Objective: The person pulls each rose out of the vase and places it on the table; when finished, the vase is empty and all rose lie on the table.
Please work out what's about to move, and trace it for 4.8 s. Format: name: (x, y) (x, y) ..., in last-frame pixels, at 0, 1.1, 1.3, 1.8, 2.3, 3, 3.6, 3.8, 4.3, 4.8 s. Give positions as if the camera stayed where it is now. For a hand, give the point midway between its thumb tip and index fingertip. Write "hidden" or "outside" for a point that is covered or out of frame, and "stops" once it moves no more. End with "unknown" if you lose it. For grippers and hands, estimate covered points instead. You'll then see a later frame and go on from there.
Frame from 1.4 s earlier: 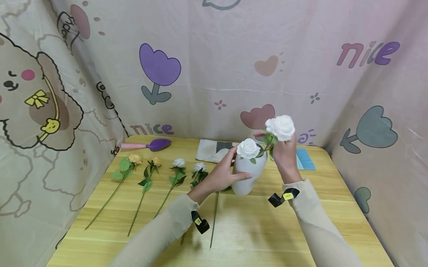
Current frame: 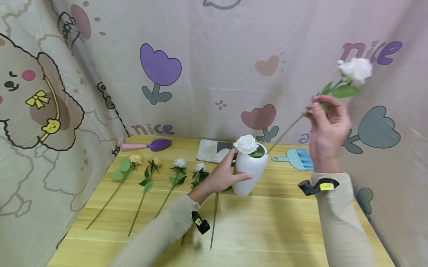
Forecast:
white rose: (314, 108) (273, 187) (269, 194) stops
white rose: (247, 147) (247, 147) (247, 147) (247, 147) (247, 147) (247, 146) (261, 138) (268, 137) (298, 127) (357, 120)
right hand: (314, 100) (268, 181) (263, 188) (262, 194) (274, 169) (245, 164) (258, 141) (268, 133) (304, 119) (371, 108)

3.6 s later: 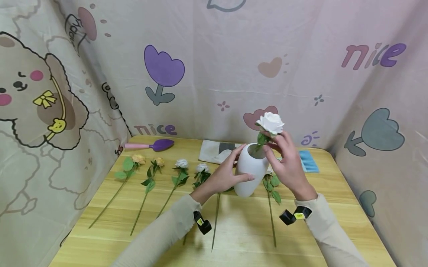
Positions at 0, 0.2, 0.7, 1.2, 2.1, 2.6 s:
white rose: (263, 139) (270, 138) (300, 128) (359, 121) (320, 185) (305, 202)
right hand: (260, 141) (270, 134) (306, 120) (373, 110) (319, 174) (299, 190)

